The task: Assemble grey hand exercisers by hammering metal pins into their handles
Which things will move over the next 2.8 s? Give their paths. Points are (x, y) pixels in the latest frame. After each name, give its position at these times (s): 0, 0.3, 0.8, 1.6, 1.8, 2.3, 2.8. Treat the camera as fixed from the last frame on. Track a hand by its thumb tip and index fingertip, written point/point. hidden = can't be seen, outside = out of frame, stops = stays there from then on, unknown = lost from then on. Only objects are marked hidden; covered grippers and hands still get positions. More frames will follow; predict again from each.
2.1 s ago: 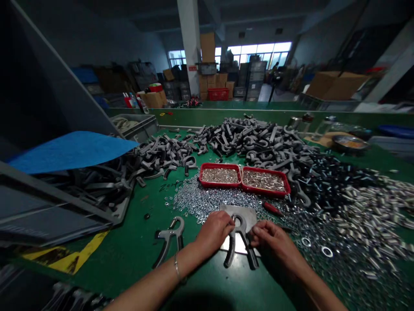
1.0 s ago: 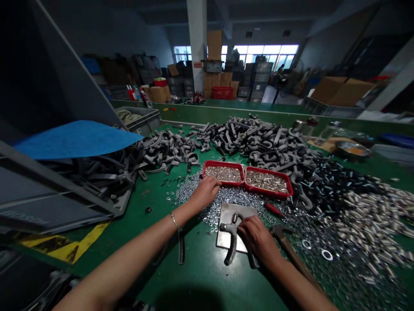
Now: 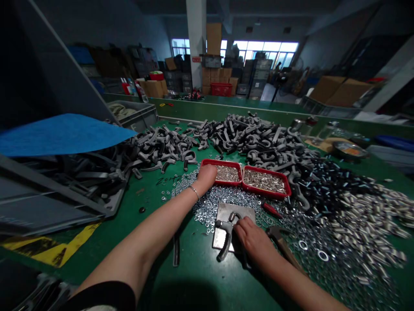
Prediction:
wooden-handled claw hammer: (287, 251) (286, 247) (265, 236) (267, 236) (264, 236) (266, 228) (254, 212)
left hand: (217, 174)/(214, 170) (216, 171)/(214, 169) (222, 196)/(225, 195) (235, 208)/(236, 211) (234, 208)/(235, 211) (235, 213)/(235, 213) (224, 228)/(225, 224)
right hand: (239, 230)/(235, 233) (278, 252)/(283, 247) (273, 251)/(269, 249) (269, 239)/(267, 245) (268, 241)/(267, 250) (270, 236)/(267, 242) (256, 221)/(257, 227)

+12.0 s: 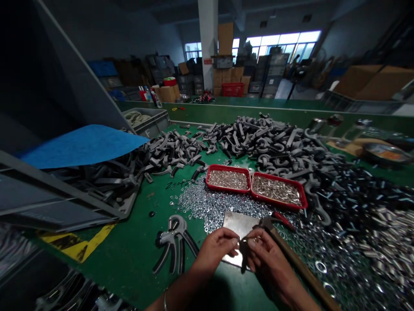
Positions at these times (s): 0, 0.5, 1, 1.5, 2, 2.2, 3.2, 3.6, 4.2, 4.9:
metal spring with black fitting: (246, 246) (245, 256) (244, 248) (257, 242) (253, 243) (252, 251) (225, 227) (231, 234) (237, 216) (234, 221)
straight grey and black handle: (199, 171) (199, 171) (199, 171) (211, 197) (229, 241) (230, 249) (234, 242) (238, 251) (243, 235) (244, 241)
adjustment screw with black knob: hidden hidden hidden hidden hidden hidden hidden hidden (317, 232) (265, 247)
left hand: (240, 241)/(237, 240) (246, 252)/(240, 248) (242, 267)/(244, 261) unknown
right hand: (251, 239)/(250, 241) (252, 250)/(250, 252) unknown

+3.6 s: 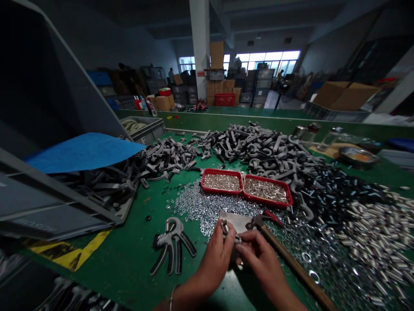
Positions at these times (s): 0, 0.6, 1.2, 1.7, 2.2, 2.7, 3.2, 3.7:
metal spring with black fitting: (225, 228) (229, 213) (228, 217) (230, 220) (232, 224) (231, 234) (226, 234) (234, 239)
straight grey and black handle: (232, 244) (237, 229) (237, 234) (240, 236) (242, 238) (237, 252) (233, 252) (239, 250)
adjustment screw with black knob: hidden (300, 226) (254, 238) (252, 240) (251, 243) (245, 256) (243, 256) (245, 251)
left hand: (234, 229)/(235, 230) (242, 214)/(244, 222) (237, 219)/(243, 228) unknown
right hand: (240, 245)/(240, 243) (297, 226)/(292, 222) (270, 250)/(263, 240) unknown

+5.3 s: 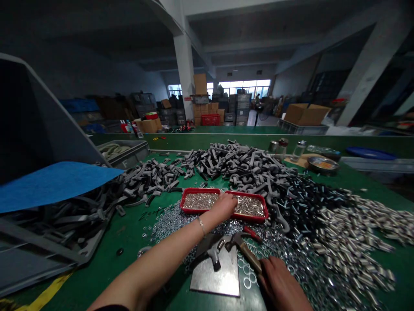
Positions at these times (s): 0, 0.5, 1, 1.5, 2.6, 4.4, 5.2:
wooden-handled claw hammer: (250, 257) (255, 261) (260, 265) (248, 259) (238, 246) (254, 267) (254, 267)
metal spring with black fitting: (221, 244) (221, 244) (221, 244) (220, 244) (219, 243) hidden (225, 260)
straight grey and black handle: (210, 250) (210, 250) (210, 253) (214, 261) (211, 253) hidden (222, 304)
left hand: (234, 208)/(234, 208) (238, 207)/(236, 203) (210, 234)/(208, 240) (215, 246)/(214, 247) (215, 269)/(208, 232) unknown

